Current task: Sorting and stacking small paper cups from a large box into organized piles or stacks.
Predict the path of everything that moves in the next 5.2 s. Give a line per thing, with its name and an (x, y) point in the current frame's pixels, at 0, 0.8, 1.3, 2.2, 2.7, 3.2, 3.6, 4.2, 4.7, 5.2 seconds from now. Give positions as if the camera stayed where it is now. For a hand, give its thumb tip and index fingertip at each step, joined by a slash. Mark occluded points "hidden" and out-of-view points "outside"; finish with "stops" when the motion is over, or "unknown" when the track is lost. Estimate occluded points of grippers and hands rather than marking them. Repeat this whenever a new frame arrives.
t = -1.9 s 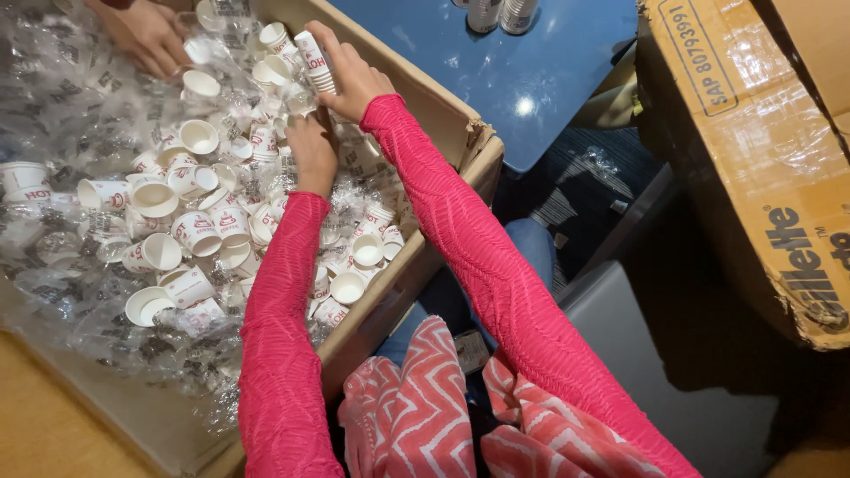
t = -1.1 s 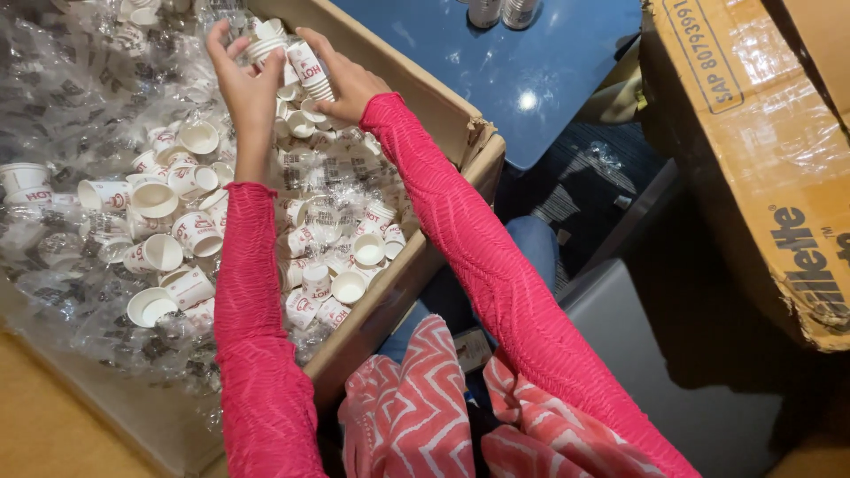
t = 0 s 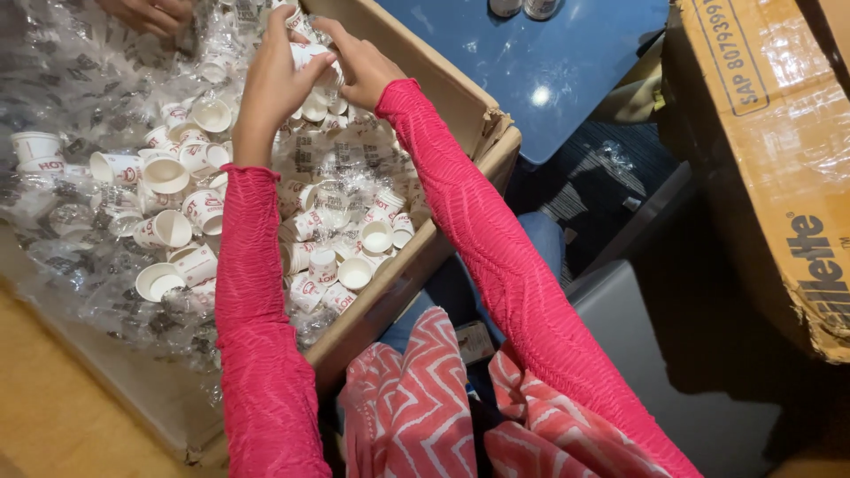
tall stack of white paper cups: (327, 72) (337, 64) (343, 59) (312, 68) (283, 101) (336, 89) (583, 60) (550, 80) stops
white paper cup: hidden hidden (360, 162) (314, 156) hidden hidden hidden hidden hidden hidden
white paper cup: hidden hidden hidden hidden hidden hidden hidden hidden (431, 141) (638, 25)
left hand: (330, 60)/(290, 5) (396, 212)/(379, 207) (360, 188)/(343, 165) (329, 173)/(302, 152) (247, 58)/(258, 59) (333, 81)/(306, 44) (355, 112)/(339, 77) (298, 182)/(295, 173) (408, 142)/(424, 150) (369, 250)/(402, 212)
right hand: (345, 87)/(313, 20) (340, 58)/(358, 47) (344, 69)/(357, 35) (329, 89)/(322, 33) (304, 122)/(287, 52) (336, 106)/(362, 25) (557, 72)/(616, 44) (540, 102)/(583, 61) (446, 200)/(468, 137) (637, 19)/outside

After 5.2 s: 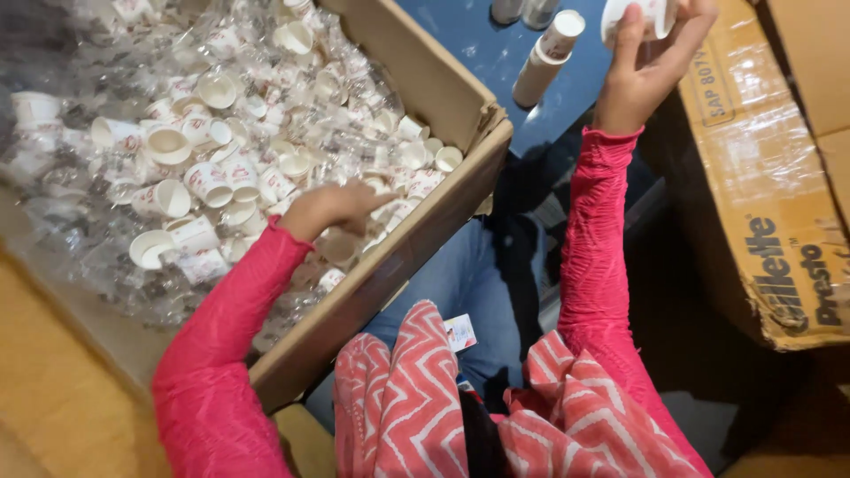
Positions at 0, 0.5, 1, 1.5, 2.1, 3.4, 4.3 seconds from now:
tall stack of white paper cups: (546, 61) (546, 61) (546, 61) (553, 69) (553, 67) hidden (589, 81)
white paper cup: (635, 17) (571, 27) (566, 34) (572, 39) (569, 41) hidden hidden
clear plastic sleeve: hidden hidden hidden hidden hidden (632, 104) (615, 58)
left hand: (364, 228)/(399, 192) (392, 199)/(392, 163) (413, 188)/(414, 150) (394, 162)/(390, 149) (419, 143)/(421, 149) unknown
right hand: (635, 8)/outside (552, 37)/(574, 2) (546, 39)/(570, 7) (537, 45)/(573, 23) (545, 116)/(594, 53) (673, 37)/(669, 26) (629, 62)/(620, 78)

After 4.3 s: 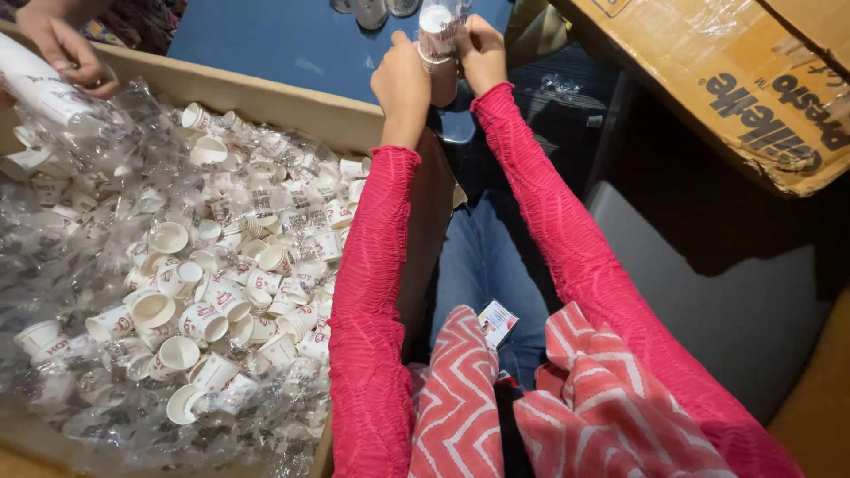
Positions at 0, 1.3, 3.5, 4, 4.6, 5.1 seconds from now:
tall stack of white paper cups: (440, 58) (464, 87) (485, 65) (448, 53) (448, 56) (471, 39)
clear plastic sleeve: (442, 29) (478, 106) (484, 65) (444, 36) (448, 56) (474, 40)
left hand: (417, 41)/(404, 47) (437, 68)/(431, 75) (489, 35)/outside (445, 19)/(449, 9) (439, 19)/(433, 22) (425, 16)/(421, 31)
right hand: (458, 24)/(460, 42) (474, 54)/(475, 71) unknown

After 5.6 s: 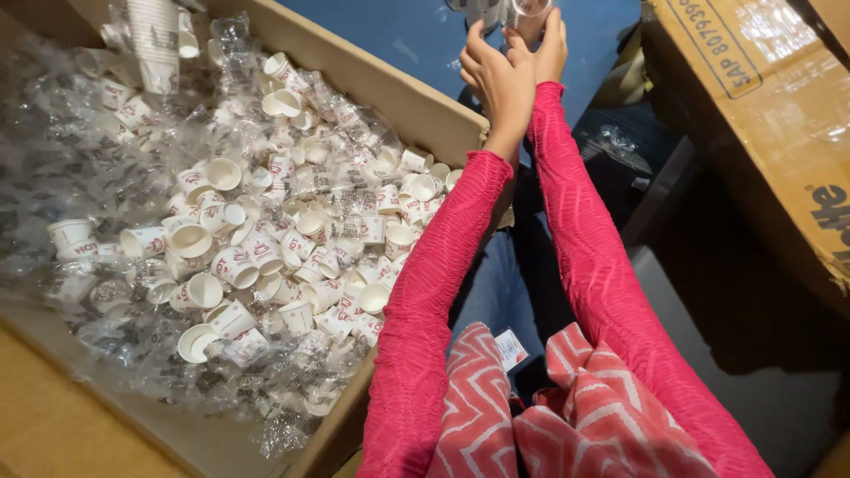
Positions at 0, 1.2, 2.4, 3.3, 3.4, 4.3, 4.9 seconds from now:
tall stack of white paper cups: (529, 16) (448, 22) stops
clear plastic sleeve: (529, 16) (448, 22) stops
stack of white paper cups: hidden hidden (109, 276) (137, 299) (141, 298) (189, 274) (162, 297)
white paper cup: hidden hidden (156, 310) (168, 324) (163, 320) hidden hidden
white paper cup: hidden hidden hidden hidden hidden (156, 328) (139, 302)
left hand: (512, 45)/(476, 18) (400, 57)/(384, 49) (145, 316)/(138, 311) (132, 314)/(125, 300) (116, 313)/(117, 297) (170, 325)/(142, 311) (120, 307)/(144, 321)
right hand: (508, 30)/(540, 5) (305, 109)/(295, 92) (130, 280)/(130, 272) (169, 319)/(133, 308) (162, 316)/(137, 303) (203, 293)/(168, 271) (179, 316)/(113, 287)

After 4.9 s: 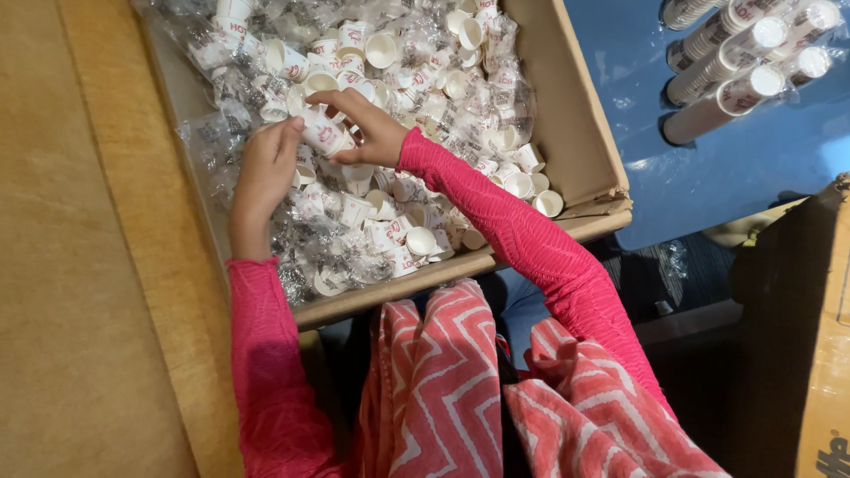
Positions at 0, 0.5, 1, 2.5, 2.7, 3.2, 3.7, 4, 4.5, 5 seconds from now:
stack of white paper cups: (332, 138) (350, 108) (332, 144) (356, 131) (353, 137) (350, 129) (308, 116) (322, 126) (347, 150) (318, 137)
white paper cup: hidden (279, 185) (287, 135) hidden hidden hidden hidden hidden hidden hidden
white paper cup: hidden hidden hidden (333, 168) (316, 127) hidden hidden hidden hidden hidden
white paper cup: hidden hidden hidden hidden hidden hidden (393, 167) (369, 123) (355, 124) hidden
left hand: (301, 120)/(300, 144) (285, 180)/(272, 170) (269, 123)/(265, 120) (321, 160)/(331, 146) (301, 128)/(296, 111) (360, 149)/(335, 109) (334, 133)/(288, 84) (342, 141)/(311, 90) (356, 170)/(323, 99) (330, 150)/(304, 109)
right hand: (330, 163)/(308, 100) (341, 122)/(343, 94) (336, 163)/(308, 104) (361, 152)/(341, 103) (356, 159)/(326, 106) (344, 117)/(337, 107) (385, 162)/(386, 144) (381, 111)/(375, 96) (364, 119)/(358, 111) (381, 160)/(376, 167)

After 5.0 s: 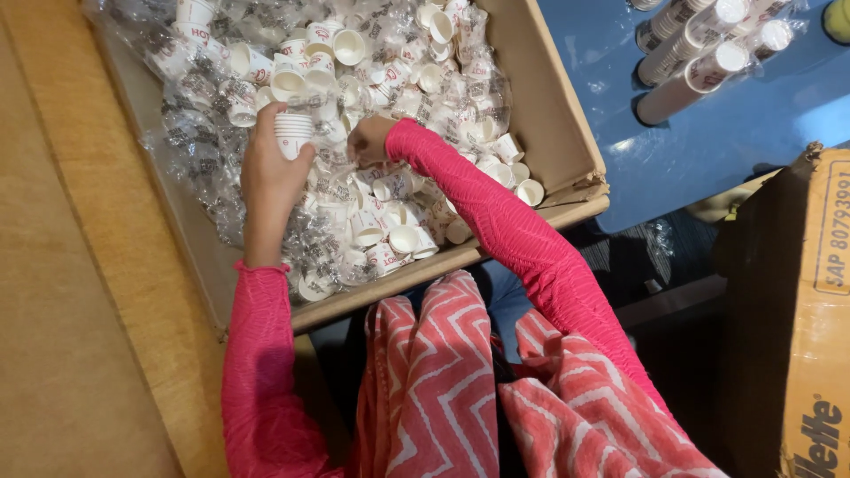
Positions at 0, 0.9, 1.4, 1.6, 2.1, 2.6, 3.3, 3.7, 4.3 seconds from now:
stack of white paper cups: (294, 134) (305, 144) (312, 144) (301, 138) (304, 141) (304, 140) (304, 147) stops
left hand: (307, 146)/(277, 105) (316, 157)/(282, 109) (321, 165)/(304, 104) (314, 162)/(283, 104) (320, 164)/(274, 93) (317, 164)/(286, 102) (321, 173)/(291, 106) (321, 170)/(291, 107) (321, 178)/(275, 98)
right hand: (361, 155)/(356, 163) (338, 92)/(328, 99) (329, 98)/(318, 90) (369, 144)/(353, 139) (314, 114)/(324, 136) (391, 157)/(376, 141) (357, 130)/(344, 131) (378, 190)/(363, 181) (322, 104)/(323, 110)

